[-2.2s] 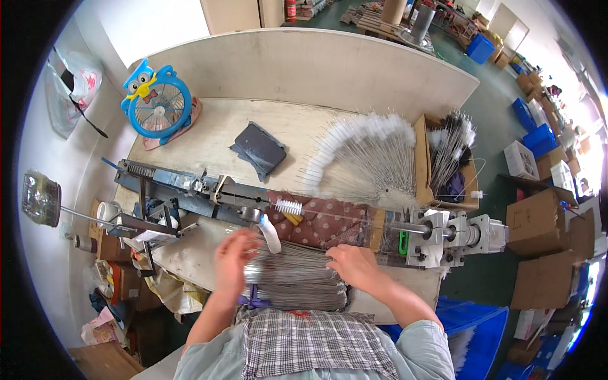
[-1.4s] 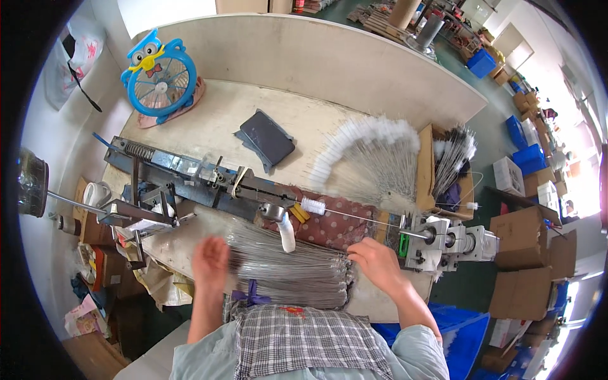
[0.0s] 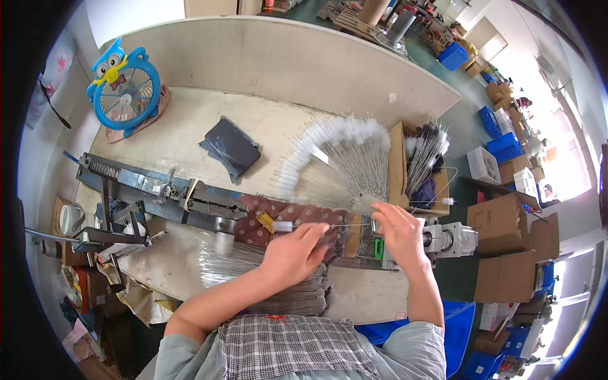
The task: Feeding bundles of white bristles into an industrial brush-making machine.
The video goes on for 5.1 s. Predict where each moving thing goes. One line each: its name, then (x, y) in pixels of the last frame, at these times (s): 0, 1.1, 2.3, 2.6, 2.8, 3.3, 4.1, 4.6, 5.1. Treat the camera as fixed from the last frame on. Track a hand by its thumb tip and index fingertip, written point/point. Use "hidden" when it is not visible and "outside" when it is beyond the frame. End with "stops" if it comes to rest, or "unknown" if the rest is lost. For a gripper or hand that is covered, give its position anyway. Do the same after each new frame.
white-handled clamp lever: (222, 243) (220, 240) (246, 242) stops
yellow bristle holder: (266, 222) hidden hidden (266, 226) (270, 231) (302, 212) (261, 207) (273, 214) (263, 212)
brush stem wire: (337, 174) (334, 231) (294, 232) stops
bundle of white bristles: hidden hidden hidden hidden hidden (266, 236) (268, 220) (254, 221) (257, 220)
left hand: (322, 242)/(322, 236) (227, 230)/(248, 241) (231, 237)/(223, 227) (148, 241)/(156, 242) (151, 241)/(158, 243) (268, 236)/(274, 239) (259, 218)/(265, 220) (239, 213)/(267, 213) (257, 219)/(260, 216)
right hand: (378, 218)/(377, 206) (258, 219)/(261, 214) (264, 230)/(262, 214) (269, 230)/(267, 216) (279, 234)/(273, 223) (315, 218)/(314, 209) (271, 212)/(274, 207) (272, 220)/(274, 206) (274, 224)/(270, 211)

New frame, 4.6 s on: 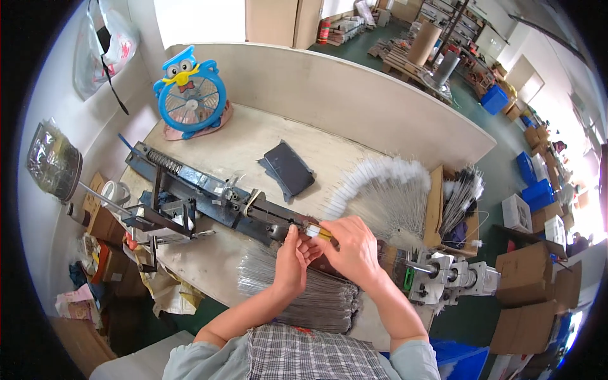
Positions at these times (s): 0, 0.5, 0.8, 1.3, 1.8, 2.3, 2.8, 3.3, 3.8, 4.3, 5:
white-handled clamp lever: (292, 254) (292, 254) (292, 254) (292, 254) (292, 254) (292, 254) (292, 254) (292, 254) (292, 254) (303, 262) (239, 233)
brush stem wire: (346, 244) (346, 244) (346, 244) (346, 244) (346, 244) (346, 244) (346, 244) (346, 244) (346, 244) (346, 244) (372, 249)
bundle of white bristles: (313, 231) (317, 230) (316, 233) (312, 233) (315, 232) (319, 233) (334, 236) (334, 236) (334, 236) (334, 236) (328, 245)
left hand: (290, 227)/(315, 232) (305, 236)/(309, 234) (308, 236)/(311, 233) (305, 234)/(311, 233) (311, 237)/(314, 233) (297, 231)/(309, 231) (287, 233)/(308, 231) (158, 250)/(166, 249) (179, 255)/(185, 252) (307, 236)/(311, 247) (366, 264)/(367, 257)
right hand: (320, 238)/(324, 226) (321, 242)/(321, 230) (323, 244)/(322, 231) (318, 243)/(319, 228) (324, 242)/(325, 232) (331, 246)/(335, 230) (341, 252)/(344, 242) (359, 294)/(362, 288) (369, 308)/(367, 303) (378, 304)/(373, 300) (482, 299)/(478, 292)

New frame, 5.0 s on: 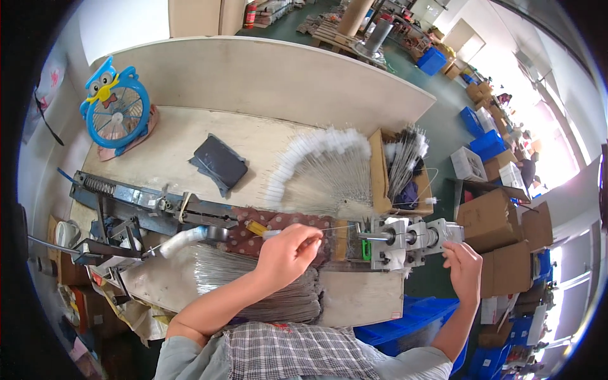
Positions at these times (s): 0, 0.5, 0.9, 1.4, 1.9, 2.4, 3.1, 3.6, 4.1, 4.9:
white-handled clamp lever: (182, 241) (182, 241) (227, 250) (186, 241) (246, 255) (242, 248) stops
yellow bristle holder: (257, 228) (257, 228) (257, 228) (257, 228) (257, 228) (257, 228) (260, 245) (287, 249) (308, 232) (265, 224)
brush stem wire: (445, 228) (310, 195) (247, 224) (313, 229) (312, 229) (298, 227) stops
bundle of white bristles: hidden hidden hidden hidden hidden hidden hidden (160, 252) (291, 225) (251, 223)
left hand: (318, 245)/(317, 238) (333, 215)/(331, 204) (245, 246)/(256, 250) (194, 239)/(209, 245) (251, 245)/(239, 257) (256, 247)/(249, 247) (150, 251)/(162, 254) (168, 256)/(171, 259) (284, 230)/(289, 234) (253, 227)/(262, 231)
right hand: (449, 258)/(444, 252) (344, 226)/(342, 222) (261, 231)/(264, 227) (245, 223)/(250, 220) (246, 223)/(251, 220) (274, 252)/(266, 246) (264, 247)/(269, 240) (299, 247)/(293, 237) (317, 234)/(315, 224) (268, 220)/(269, 214)

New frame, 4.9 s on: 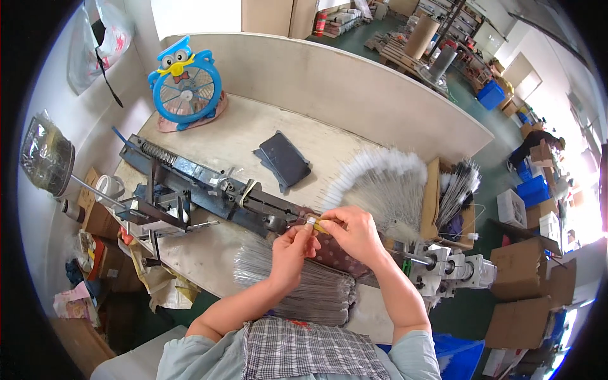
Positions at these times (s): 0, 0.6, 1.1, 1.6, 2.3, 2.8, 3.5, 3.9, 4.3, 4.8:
white-handled clamp lever: (291, 244) (291, 244) (291, 244) (291, 244) (291, 244) (291, 244) (291, 244) (297, 250) (258, 232) (257, 232)
brush stem wire: (351, 237) (351, 237) (351, 237) (351, 237) (351, 237) (351, 237) (351, 237) (351, 237) (351, 237) (336, 241)
brush stem wire: hidden hidden hidden hidden hidden hidden hidden hidden (339, 279) (400, 187)
bundle of white bristles: (312, 221) (323, 222) (318, 228) (311, 223) (314, 228) (338, 229) (338, 229) (338, 229) (338, 229) (325, 240)
left hand: (308, 227)/(315, 232) (296, 224)/(307, 224) (310, 228)/(313, 224) (308, 228)/(309, 228) (278, 223)/(307, 226) (285, 234)/(300, 232) (154, 247)/(164, 248) (300, 247)/(297, 242) (239, 222)/(272, 241) (374, 245)/(373, 240)
right hand: (325, 223)/(326, 218) (315, 230)/(319, 215) (326, 235)/(326, 223) (323, 236)/(324, 222) (332, 241)/(335, 231) (342, 253)/(343, 244) (354, 279)/(356, 278) (364, 283)/(363, 279) (385, 284)/(384, 278) (416, 236)/(415, 231)

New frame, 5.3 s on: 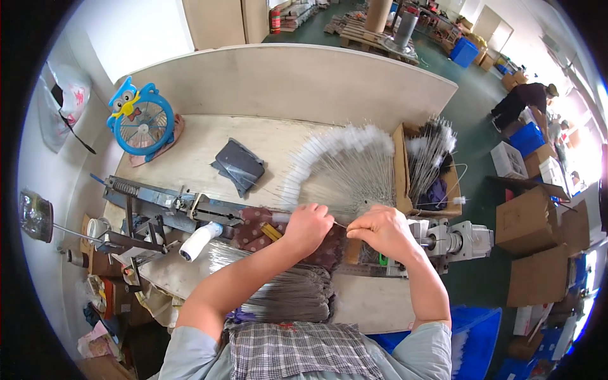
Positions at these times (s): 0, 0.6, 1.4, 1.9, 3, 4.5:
white-handled clamp lever: (199, 241) (199, 241) (244, 246) stops
yellow bristle holder: (272, 233) (272, 233) (272, 233) (279, 247) (315, 231) (266, 226)
brush stem wire: (340, 225) (319, 234) (302, 230) stops
bundle of white bristles: hidden hidden hidden hidden (290, 225) (262, 222)
left hand: (324, 228)/(322, 226) (232, 249)/(242, 254) (267, 248)/(262, 246) (183, 247)/(191, 249) (285, 234)/(290, 234) (249, 226)/(259, 225)
right hand: (352, 235)/(353, 231) (254, 226)/(256, 221) (292, 251)/(282, 239) (283, 249)/(286, 242) (325, 235)/(325, 224) (267, 231)/(265, 216)

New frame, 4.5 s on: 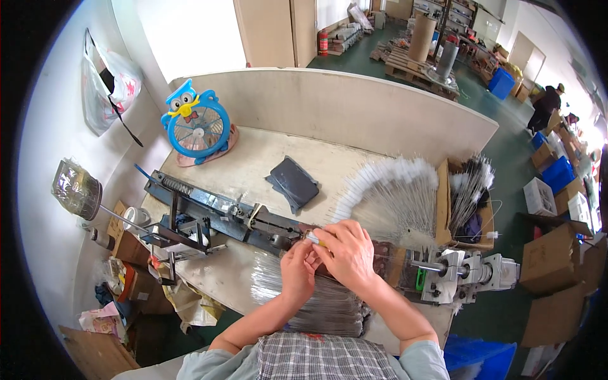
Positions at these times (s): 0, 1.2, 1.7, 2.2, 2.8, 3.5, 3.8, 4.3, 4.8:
left hand: (301, 240)/(311, 240) (314, 242)/(315, 239) (297, 241)/(311, 241) (309, 241)/(312, 237) (313, 241)/(316, 237) (290, 245)/(309, 242) (210, 258)/(218, 258) (173, 270)/(183, 271) (300, 248)/(313, 256)
right hand: (320, 246)/(320, 231) (328, 249)/(327, 237) (315, 247)/(315, 233) (324, 247)/(324, 235) (327, 247)/(329, 238) (347, 260)/(347, 251) (359, 286)/(359, 281) (375, 294)/(367, 288) (377, 292)/(374, 284)

